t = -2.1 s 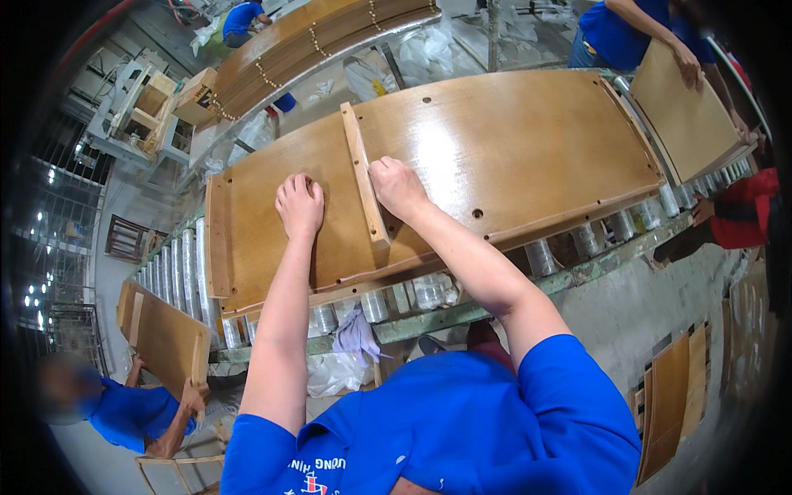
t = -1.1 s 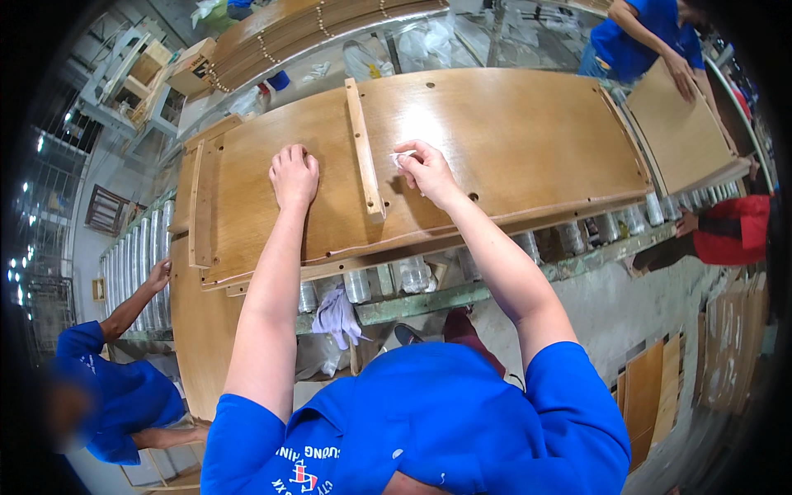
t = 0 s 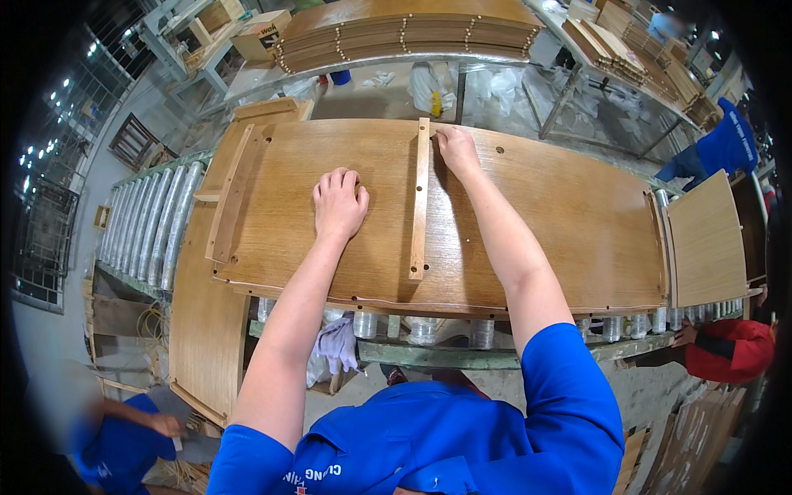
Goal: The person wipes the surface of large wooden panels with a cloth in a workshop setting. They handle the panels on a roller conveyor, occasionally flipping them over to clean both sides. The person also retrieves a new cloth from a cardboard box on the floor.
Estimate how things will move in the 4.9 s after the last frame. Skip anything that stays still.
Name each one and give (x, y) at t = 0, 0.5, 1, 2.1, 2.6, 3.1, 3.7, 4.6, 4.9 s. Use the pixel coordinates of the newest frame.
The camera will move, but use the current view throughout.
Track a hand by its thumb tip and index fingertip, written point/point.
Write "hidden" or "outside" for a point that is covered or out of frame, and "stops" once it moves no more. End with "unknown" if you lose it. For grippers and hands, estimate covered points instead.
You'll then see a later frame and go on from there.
small white cloth: (434, 135) (433, 141) (433, 193) (422, 282) (477, 304) (626, 444) hidden hidden hidden
left hand: (362, 189)/(355, 178) (361, 188)/(355, 178) (360, 185)/(354, 175) (361, 182)/(354, 173) (347, 170)/(342, 163) (413, 375)/(413, 372) (448, 384)/(448, 382) unknown
right hand: (438, 133)/(439, 134) (438, 142)/(439, 144) (438, 193)/(439, 195) (437, 283)/(437, 281) (478, 319)/(486, 302) (623, 434)/(630, 432) (545, 434)/(539, 441) (590, 401)/(588, 404) (602, 392)/(602, 395)

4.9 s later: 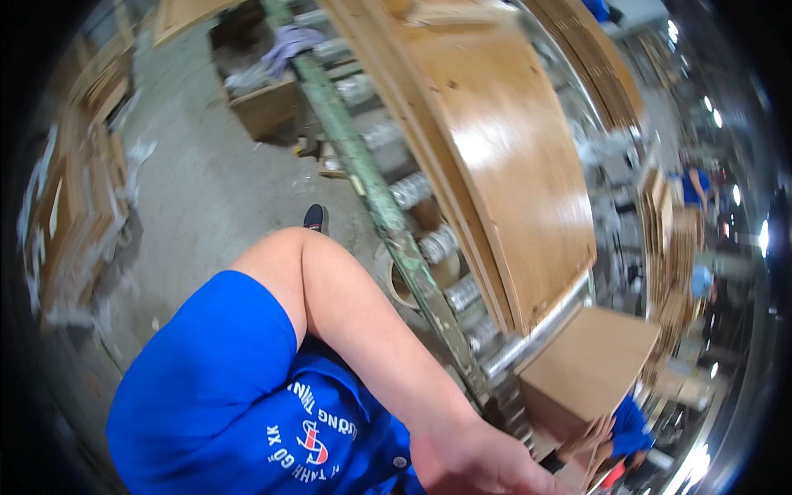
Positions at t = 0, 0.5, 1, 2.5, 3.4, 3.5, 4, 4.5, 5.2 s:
open cardboard box: hidden hidden (425, 183) (381, 196) (303, 207) stops
small pink plastic pouch: hidden hidden hidden hidden hidden hidden (320, 205) (337, 149) (313, 161)
small pink plastic pouch: hidden hidden hidden hidden (284, 196) (284, 196) (284, 196) (284, 196) (310, 188)
left hand: outside (218, 118)/(197, 191) (282, 198)/(290, 206) (313, 242)/(323, 247) (296, 240)/(301, 241) (295, 241)/(299, 242) (304, 244)/(308, 245) (306, 235)/(309, 236) (302, 236)/(307, 237)
right hand: (391, 367)/(387, 371) (357, 286)/(360, 292) (396, 195)/(409, 194) (368, 199)/(374, 200) (326, 211)/(342, 200) (324, 218)/(337, 204) (328, 219)/(331, 215) (344, 153)/(348, 153) (297, 219)/(303, 209)

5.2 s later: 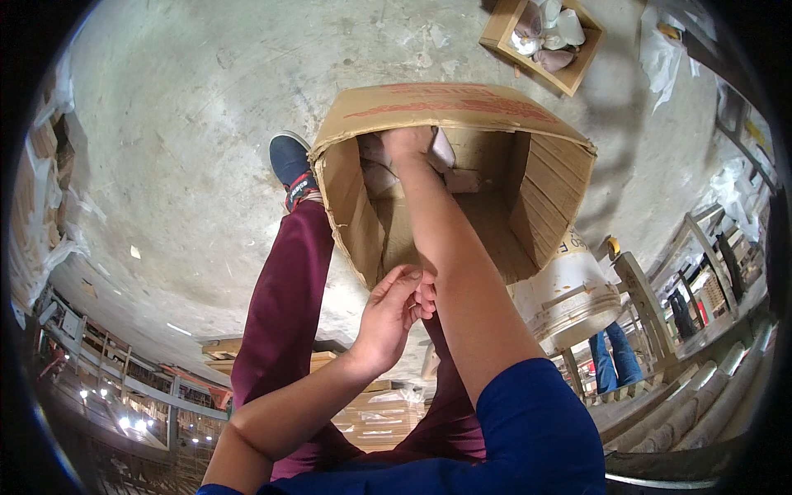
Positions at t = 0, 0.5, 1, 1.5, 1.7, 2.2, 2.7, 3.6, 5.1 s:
small pink plastic pouch: (490, 136) (547, 139) (541, 61) stops
small pink plastic pouch: (371, 148) (371, 148) (371, 148) (425, 141) (438, 140) (462, 138) (449, 137) (438, 129) (434, 133)
left hand: (416, 279)/(429, 284) (425, 274)/(438, 280) (416, 270)/(429, 278) (418, 284)/(430, 291) (429, 289)/(438, 296) (427, 284)/(434, 288) (433, 291)/(440, 296) (436, 296)/(442, 301) (447, 299)/(452, 303)
right hand: (377, 115)/(397, 94) (552, 157)/(558, 118) (489, 109)/(490, 99) (347, 142)/(349, 120) (387, 144)/(387, 130) (438, 153)/(438, 138) (436, 163)/(427, 140) (428, 146)/(423, 137) (429, 145)/(434, 114)

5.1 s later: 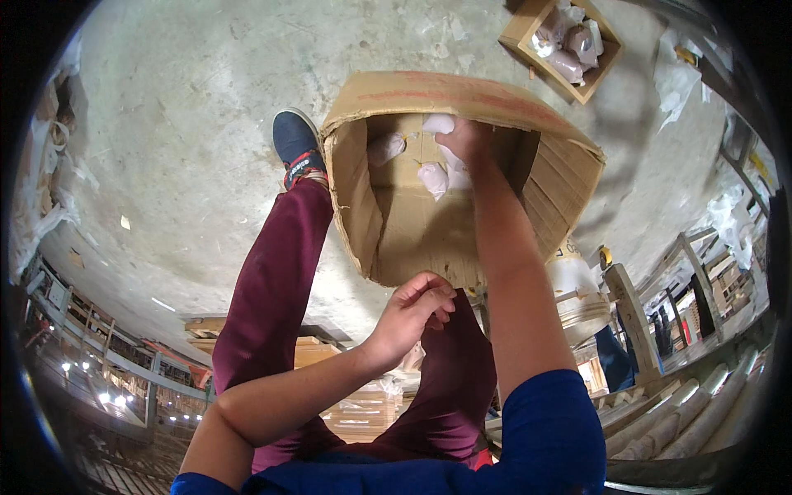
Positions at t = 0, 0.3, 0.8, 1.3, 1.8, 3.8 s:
small pink plastic pouch: (441, 125) (488, 187) (573, 25) (564, 21) hidden hidden
small pink plastic pouch: (386, 148) (386, 148) (386, 148) (386, 150) (432, 181) (315, 423)
left hand: (444, 291)/(448, 296) (445, 290)/(449, 295) (446, 295)/(452, 301) (412, 176)/(401, 157) (426, 201)/(422, 174) (348, 382)/(346, 367)
right hand: (434, 136)/(442, 106) (497, 200)/(494, 166) (591, 38)/(596, 33) (569, 213)/(594, 207) (540, 229)/(549, 216) (506, 310)/(509, 295)

